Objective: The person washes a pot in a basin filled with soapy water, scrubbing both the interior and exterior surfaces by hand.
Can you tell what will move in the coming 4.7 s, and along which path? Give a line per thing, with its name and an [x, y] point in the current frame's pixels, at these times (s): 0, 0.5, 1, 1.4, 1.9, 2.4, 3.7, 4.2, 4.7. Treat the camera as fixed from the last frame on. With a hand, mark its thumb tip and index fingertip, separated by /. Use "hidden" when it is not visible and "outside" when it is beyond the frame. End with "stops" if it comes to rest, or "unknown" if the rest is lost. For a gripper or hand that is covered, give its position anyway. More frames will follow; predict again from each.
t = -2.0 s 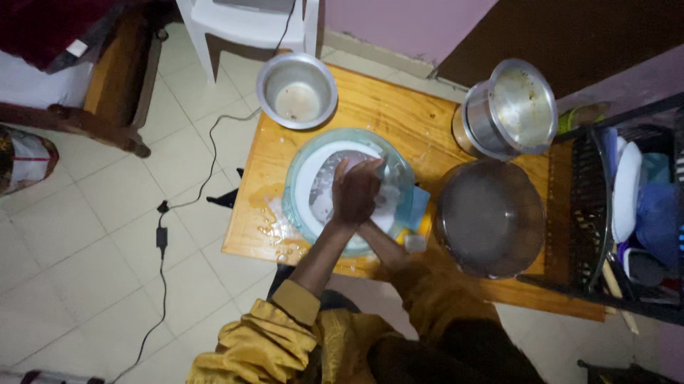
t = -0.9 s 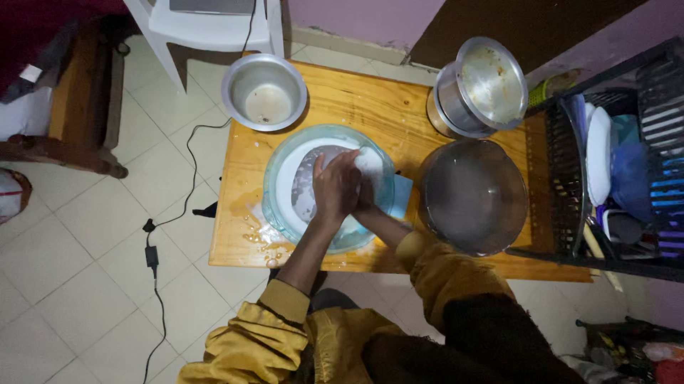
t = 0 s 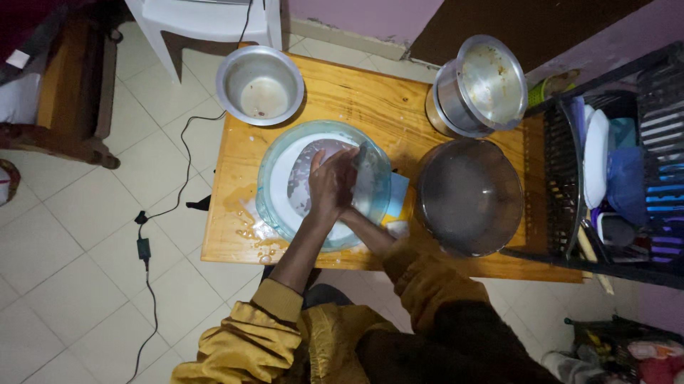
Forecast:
left hand: [349, 180]/[355, 156] [347, 170]/[349, 153] [347, 169]/[348, 151] [337, 170]/[348, 150] [348, 167]/[348, 154] stops
right hand: [317, 174]/[333, 165] [320, 160]/[348, 154] [324, 168]/[338, 155] [326, 173]/[323, 155] [327, 176]/[319, 158] [327, 173]/[335, 157] [361, 140]/[352, 140] [347, 163]/[358, 159] [318, 218]/[326, 188]

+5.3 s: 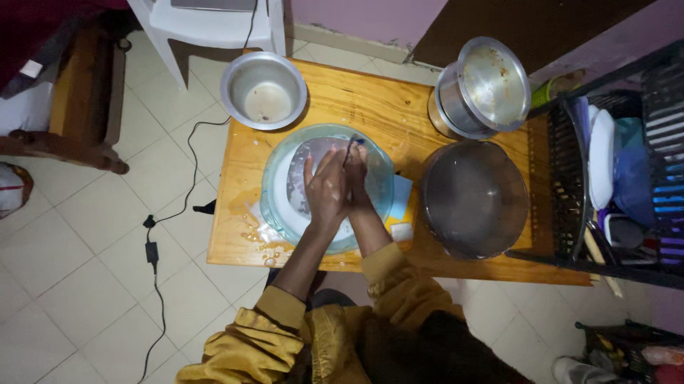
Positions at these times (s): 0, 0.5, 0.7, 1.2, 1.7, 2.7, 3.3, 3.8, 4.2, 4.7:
right hand: [358, 147]/[349, 149] [328, 173]/[332, 155] [332, 176]/[336, 159] [322, 202]/[320, 185] [324, 189]/[325, 171] [325, 180]/[328, 163] [325, 183]/[330, 168] [318, 185]/[316, 175] [319, 184]/[319, 177] [321, 197]/[319, 189]

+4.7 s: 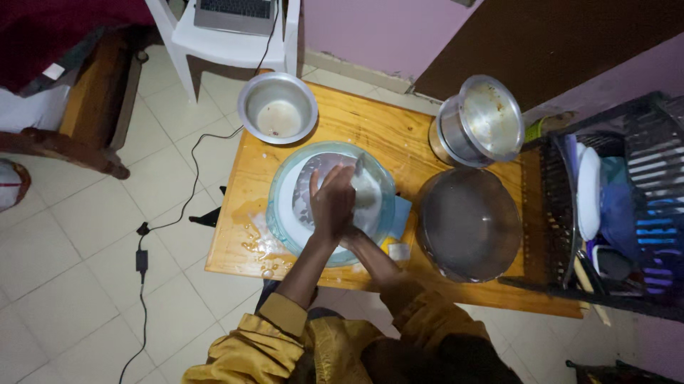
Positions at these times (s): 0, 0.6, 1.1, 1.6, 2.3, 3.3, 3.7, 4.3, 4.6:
soapy aluminium pot: [331, 190] [337, 197] [341, 201] [354, 195] [336, 191] [342, 205] [351, 204] [348, 206] [362, 215]
blue scrubbing sponge: hidden hidden [371, 208] hidden hidden [354, 154] [353, 182] [345, 179] [348, 191]
left hand: [350, 187]/[352, 172] [352, 192]/[353, 171] [308, 193]/[313, 182] [302, 205]/[298, 194] [289, 186]/[303, 181] [301, 189]/[323, 199] [310, 193]/[335, 208] [315, 200]/[332, 200] [336, 213]/[334, 228]
right hand: [322, 214]/[321, 207] [330, 239]/[327, 230] [359, 204]/[358, 209] [405, 199]/[378, 187] [381, 198]/[359, 184] [369, 159]/[357, 154] [323, 212]/[322, 189] [324, 199]/[321, 189] [349, 149]/[355, 147]

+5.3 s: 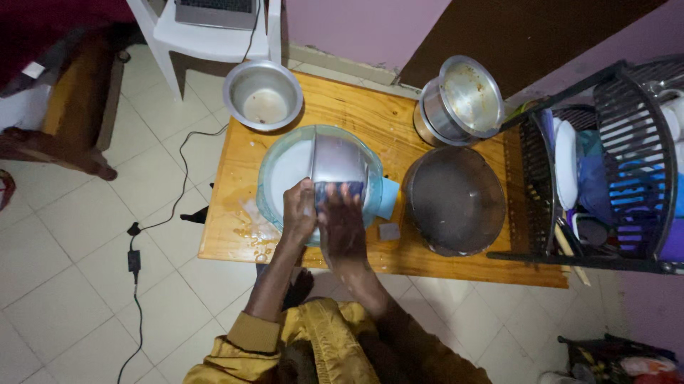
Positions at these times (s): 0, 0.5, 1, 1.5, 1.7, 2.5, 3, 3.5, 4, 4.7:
soapy aluminium pot: [340, 174] [348, 191] [335, 172] [331, 172] [333, 172] [334, 180] [320, 179] [319, 176] [325, 177] [331, 192]
blue scrubbing sponge: [338, 192] [367, 153] [366, 161] [364, 169] [337, 146] [323, 137] hidden hidden hidden hidden
left hand: [306, 184]/[316, 202] [310, 188]/[312, 210] [290, 170]/[306, 185] [321, 173]/[313, 189] [303, 156]/[306, 176] [340, 193]/[352, 201] [403, 276]/[392, 255] [404, 277]/[399, 274] [397, 272]/[399, 275] [403, 290]/[408, 288]
right hand: [323, 218]/[320, 203] [372, 150]/[359, 153] [375, 183]/[338, 183] [355, 170]/[356, 166] [320, 171]/[344, 139] [324, 147]/[325, 133] [325, 143]/[328, 137] [327, 143]/[326, 140] [334, 138]/[335, 142] [342, 142]/[333, 145]

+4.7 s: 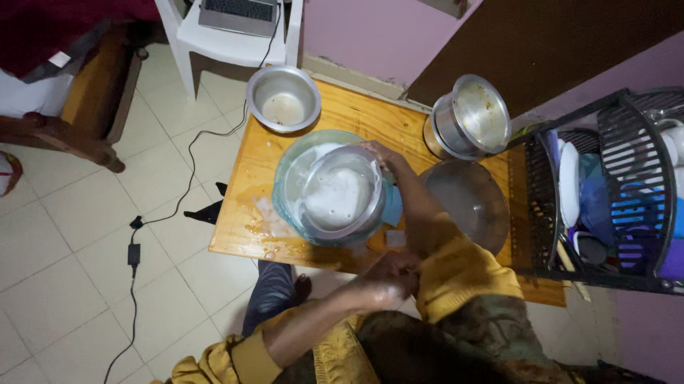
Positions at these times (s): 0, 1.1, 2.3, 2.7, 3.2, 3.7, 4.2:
soapy aluminium pot: [342, 193] [351, 175] stops
blue scrubbing sponge: hidden [370, 153] [354, 159] [354, 164] [354, 170] [350, 146] [354, 166]
left hand: [415, 283]/[420, 282] [341, 163]/[336, 173] [339, 158]/[341, 170] [342, 162]/[341, 178] [340, 160]/[343, 176] [342, 163]/[340, 176] [343, 166]/[340, 179]
right hand: [356, 145]/[346, 148] [371, 159]/[370, 158] [341, 187]/[347, 164] [347, 148]/[347, 149] [346, 189]/[348, 169] [357, 145]/[369, 138] [351, 173]/[353, 168]

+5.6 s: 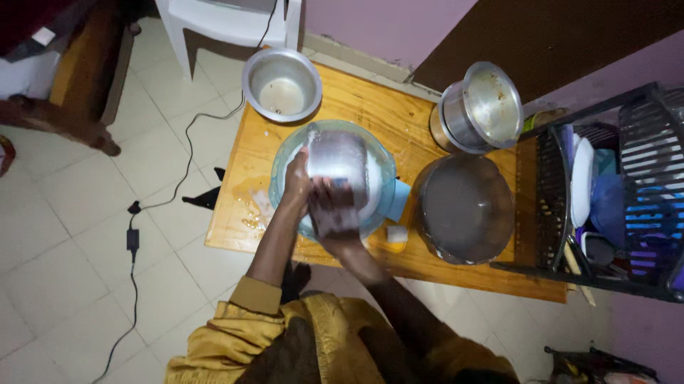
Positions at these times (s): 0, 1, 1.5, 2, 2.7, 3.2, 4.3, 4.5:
soapy aluminium pot: [336, 167] [330, 179] [338, 178] [336, 178] [331, 174] [323, 178] stops
blue scrubbing sponge: [337, 186] [353, 140] [352, 142] [352, 143] [352, 147] [352, 149] [344, 181] [346, 154]
left hand: [305, 146]/[319, 150] [299, 171]/[300, 175] [311, 159]/[309, 161] [306, 159]/[305, 171] [300, 158]/[297, 166] [291, 169]/[292, 175] [283, 172]/[285, 184] [281, 174]/[284, 183]
right hand: [316, 208]/[315, 183] [350, 156]/[363, 137] [341, 198]/[361, 174] [340, 148]/[359, 127] [364, 192]/[368, 185] [344, 156]/[355, 143] [327, 198]/[350, 165] [339, 166]/[355, 146]

